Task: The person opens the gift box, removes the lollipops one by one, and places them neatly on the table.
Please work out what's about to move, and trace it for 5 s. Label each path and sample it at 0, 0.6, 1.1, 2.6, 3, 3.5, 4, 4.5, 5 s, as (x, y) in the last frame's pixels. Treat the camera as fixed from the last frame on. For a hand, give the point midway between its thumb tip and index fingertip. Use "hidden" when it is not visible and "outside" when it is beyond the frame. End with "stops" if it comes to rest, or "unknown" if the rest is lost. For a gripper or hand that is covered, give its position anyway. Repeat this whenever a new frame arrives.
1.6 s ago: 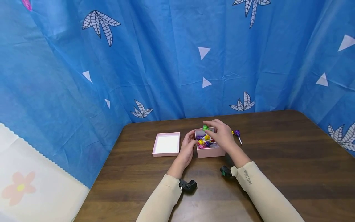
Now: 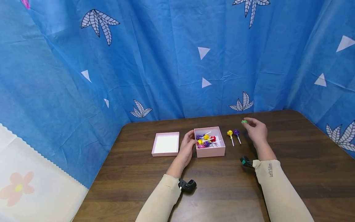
green lollipop: (245, 122) (244, 131) stops
right hand: (246, 120) (246, 129) (245, 130) (239, 114) (228, 111) (214, 120) (208, 130) (206, 137) (205, 141)

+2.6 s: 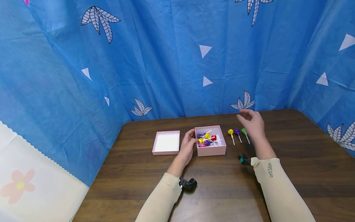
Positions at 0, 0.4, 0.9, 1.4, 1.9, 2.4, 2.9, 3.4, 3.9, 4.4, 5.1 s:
purple lollipop: (207, 143) (207, 143) (207, 143) (207, 143) (207, 143) (207, 143) (207, 143) (207, 143) (207, 143) (205, 141) (205, 136)
right hand: (241, 113) (229, 110) (215, 119) (209, 129) (207, 136) (206, 140) (205, 144) (207, 145) (206, 145) (205, 142) (206, 136)

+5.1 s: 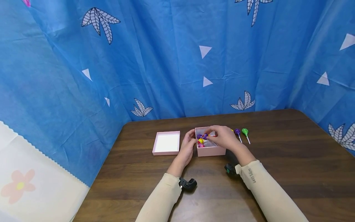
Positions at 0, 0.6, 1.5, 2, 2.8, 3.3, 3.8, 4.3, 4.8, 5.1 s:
purple lollipop: (205, 136) (214, 125) (241, 114) (251, 121) (251, 130) stops
right hand: (206, 136) (216, 125) (245, 113) (255, 120) (254, 128) (254, 129) (255, 128) (255, 124) (251, 114) (243, 110)

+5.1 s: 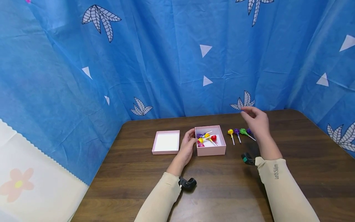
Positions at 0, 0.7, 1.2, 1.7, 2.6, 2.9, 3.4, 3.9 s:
right hand: (243, 109) (213, 121) (205, 129) (203, 135) (200, 145) (200, 145) (199, 145) (199, 142)

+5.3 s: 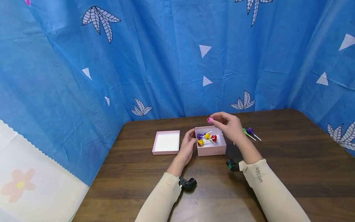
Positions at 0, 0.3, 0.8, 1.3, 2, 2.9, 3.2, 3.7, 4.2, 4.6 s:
pink lollipop: (210, 120) (224, 113) (251, 109) (257, 117) (258, 126) (256, 131) stops
right hand: (212, 119) (226, 111) (254, 106) (261, 115) (262, 124) (261, 128) (261, 128) (262, 127) (262, 121) (260, 111)

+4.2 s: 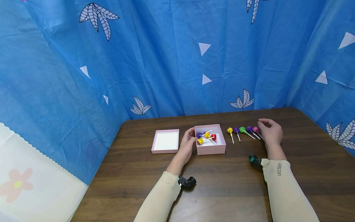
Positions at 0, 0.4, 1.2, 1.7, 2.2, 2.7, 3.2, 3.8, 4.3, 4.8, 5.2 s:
right hand: (261, 120) (260, 110) (249, 100) (228, 108) (214, 121) (206, 133) (202, 142) (200, 147) stops

